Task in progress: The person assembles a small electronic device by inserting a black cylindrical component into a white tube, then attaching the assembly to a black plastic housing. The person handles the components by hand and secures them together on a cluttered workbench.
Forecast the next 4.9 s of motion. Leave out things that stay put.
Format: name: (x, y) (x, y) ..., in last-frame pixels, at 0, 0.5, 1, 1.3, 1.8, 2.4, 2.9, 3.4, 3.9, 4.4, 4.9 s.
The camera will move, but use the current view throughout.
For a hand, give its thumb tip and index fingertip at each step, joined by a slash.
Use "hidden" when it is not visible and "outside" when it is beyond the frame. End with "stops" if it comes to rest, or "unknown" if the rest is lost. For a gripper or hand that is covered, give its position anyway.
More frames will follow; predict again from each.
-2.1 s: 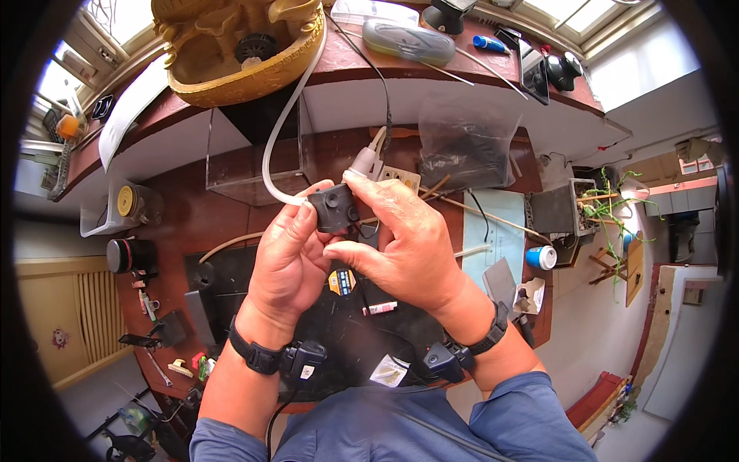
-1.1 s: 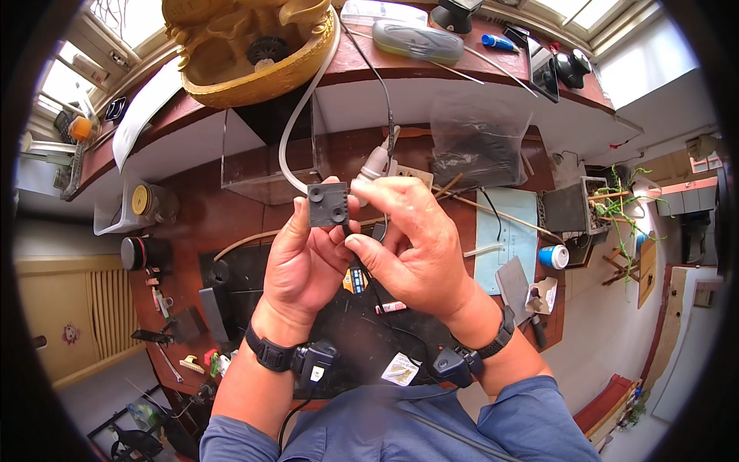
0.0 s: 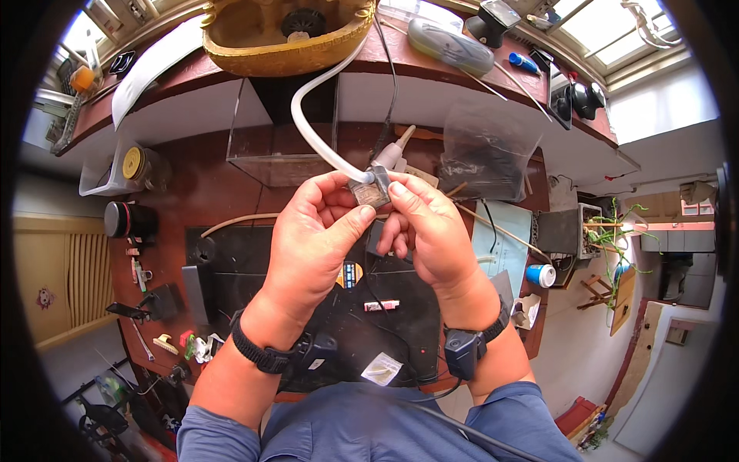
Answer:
small black water pump with white tube: (371, 188) (376, 196) (377, 197) (381, 202) (387, 210) (387, 213) (379, 208) (375, 208) (374, 208) (376, 216) (373, 214)
left hand: (369, 207)/(356, 176) (366, 217)/(357, 187) (363, 216)/(358, 188) (368, 221)/(360, 190) (384, 240)/(372, 194) (383, 249)/(371, 199) (377, 242)/(362, 196) (378, 239)/(365, 202) (376, 235)/(358, 199) (357, 220)/(354, 206) (348, 213)/(349, 203)
right hand: (394, 183)/(373, 181) (408, 180)/(373, 188) (406, 181)/(370, 198) (405, 182)/(367, 200) (405, 188)/(375, 205) (398, 184)/(368, 202) (402, 192)/(368, 203) (396, 199)/(366, 205) (396, 198)/(368, 202) (392, 210)/(369, 209) (389, 208)/(366, 203)

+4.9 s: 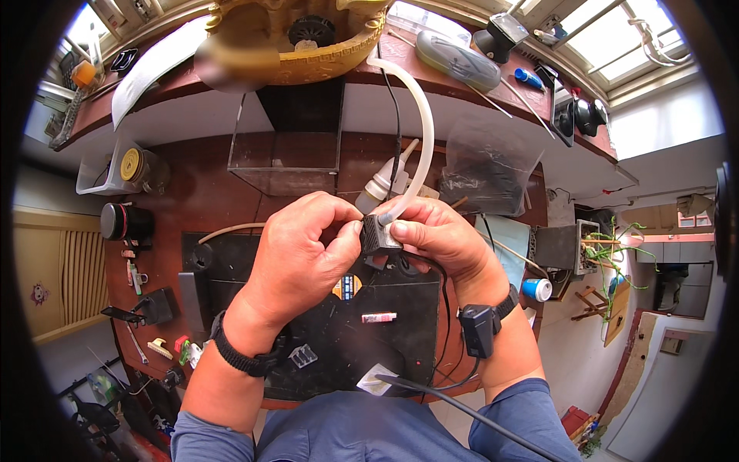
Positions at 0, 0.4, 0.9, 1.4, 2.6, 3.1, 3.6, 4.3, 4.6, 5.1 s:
small black water pump with white tube: (380, 234) (381, 235) (385, 231) (381, 231) (363, 209) (360, 212) (348, 210) stops
left hand: (353, 229)/(353, 219) (344, 229)/(349, 223) (332, 237)/(334, 231) (336, 243)/(328, 239) (333, 282)/(327, 265) (328, 311)/(322, 292) (325, 320)/(319, 304) (401, 404)/(407, 389) (424, 415)/(420, 410) (412, 404)/(414, 408)
right hand: (394, 225)/(370, 219) (398, 219)/(368, 218) (401, 217)/(375, 217) (399, 218)/(375, 219) (364, 225)/(374, 194) (358, 226)/(370, 194) (439, 276)/(444, 257) (414, 384)/(405, 385) (434, 382)/(419, 380) (401, 418)/(392, 414)

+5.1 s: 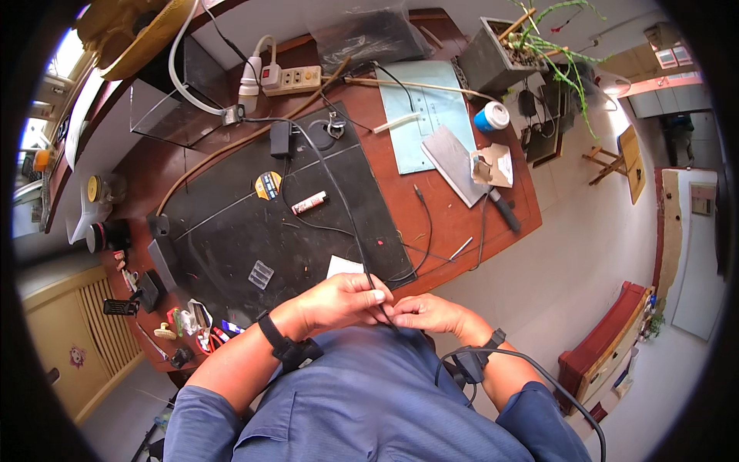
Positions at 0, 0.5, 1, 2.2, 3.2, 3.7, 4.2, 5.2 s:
black power plug with cord: hidden hidden hidden (454, 322) (302, 70) (302, 77) (306, 76) (287, 75)
left hand: (381, 292)/(389, 299) (348, 225)/(371, 229) (455, 368)/(453, 368) (431, 322)/(442, 269) (270, 171)/(257, 157) (256, 185)/(245, 170) (233, 162)/(224, 153) (242, 135)/(237, 136)
right hand: (393, 320)/(388, 321) (409, 352)/(401, 350) (544, 286)/(487, 280) (538, 260)/(512, 274) (310, 66)/(313, 67) (307, 77)/(315, 72) (307, 82)/(311, 75) (284, 120)/(282, 96)

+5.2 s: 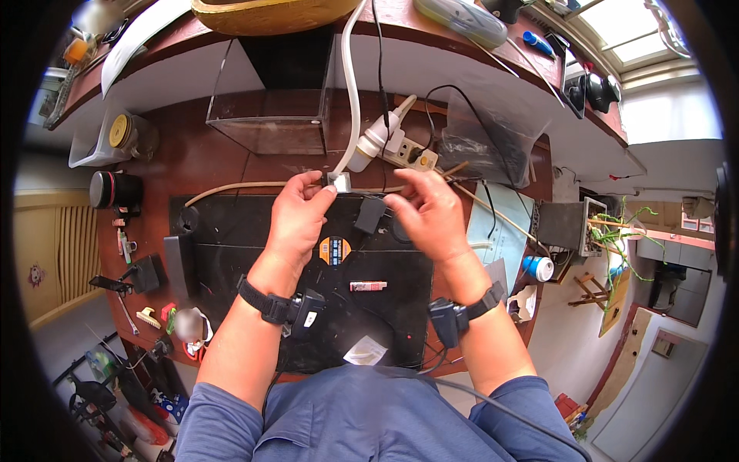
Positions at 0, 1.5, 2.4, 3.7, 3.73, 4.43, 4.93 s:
small black water pump with white tube: (337, 182) (344, 192) (337, 194) (341, 197) (339, 198) (350, 202) (348, 204)
left hand: (335, 187)/(322, 174) (345, 204)/(332, 195) (331, 205)/(316, 193) (335, 206)/(319, 192) (335, 207)/(319, 193) (321, 210)/(320, 198) (321, 208)/(323, 196)
right hand: (389, 201)/(398, 174) (351, 208)/(347, 178) (410, 196)/(414, 186) (433, 199)/(433, 174) (422, 206)/(424, 179) (352, 221)/(356, 196) (355, 223)/(353, 196)

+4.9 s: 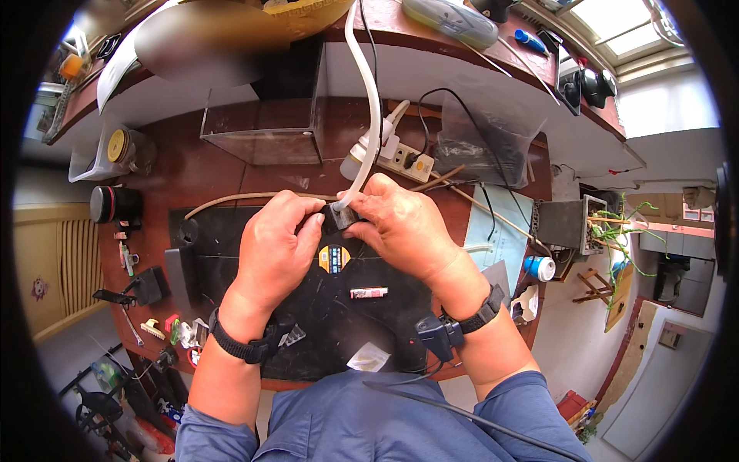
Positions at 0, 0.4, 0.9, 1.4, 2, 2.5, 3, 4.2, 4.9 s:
small black water pump with white tube: (342, 215) (340, 216) (340, 213) (507, 238) hidden hidden hidden hidden hidden
left hand: (317, 219)/(318, 207) (315, 215)/(317, 209) (312, 212)/(313, 204) (287, 250)/(283, 240) (286, 252)/(282, 242) unknown
right hand: (351, 232)/(348, 206) (349, 233)/(347, 205) (353, 232)/(344, 200) (485, 203)/(487, 214) (505, 267)/(525, 235) (516, 260)/(543, 221) (478, 246)/(492, 209) unknown

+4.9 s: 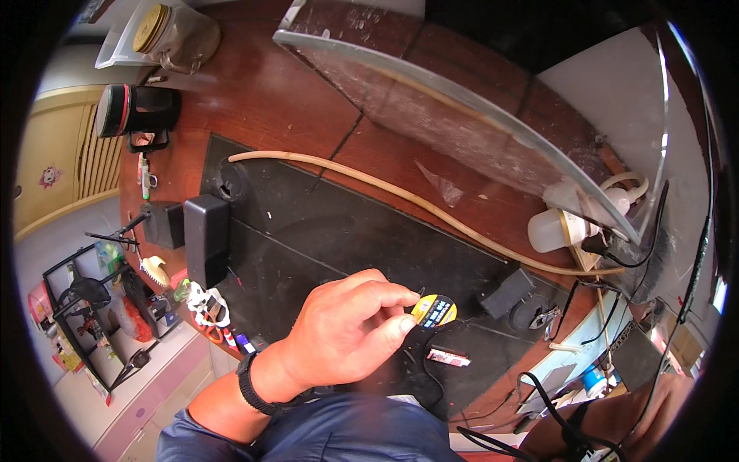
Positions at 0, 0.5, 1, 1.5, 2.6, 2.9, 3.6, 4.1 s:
small black water pump with white tube: hidden (603, 385) (604, 386) (574, 367) hidden hidden hidden (528, 359)
left hand: (407, 322)/(411, 300) (541, 439)/(564, 381) (557, 436)/(566, 400) (550, 411)/(590, 370) (449, 369)/(451, 326) (449, 367)/(453, 327) (444, 369)/(449, 333) (482, 381)/(506, 357)

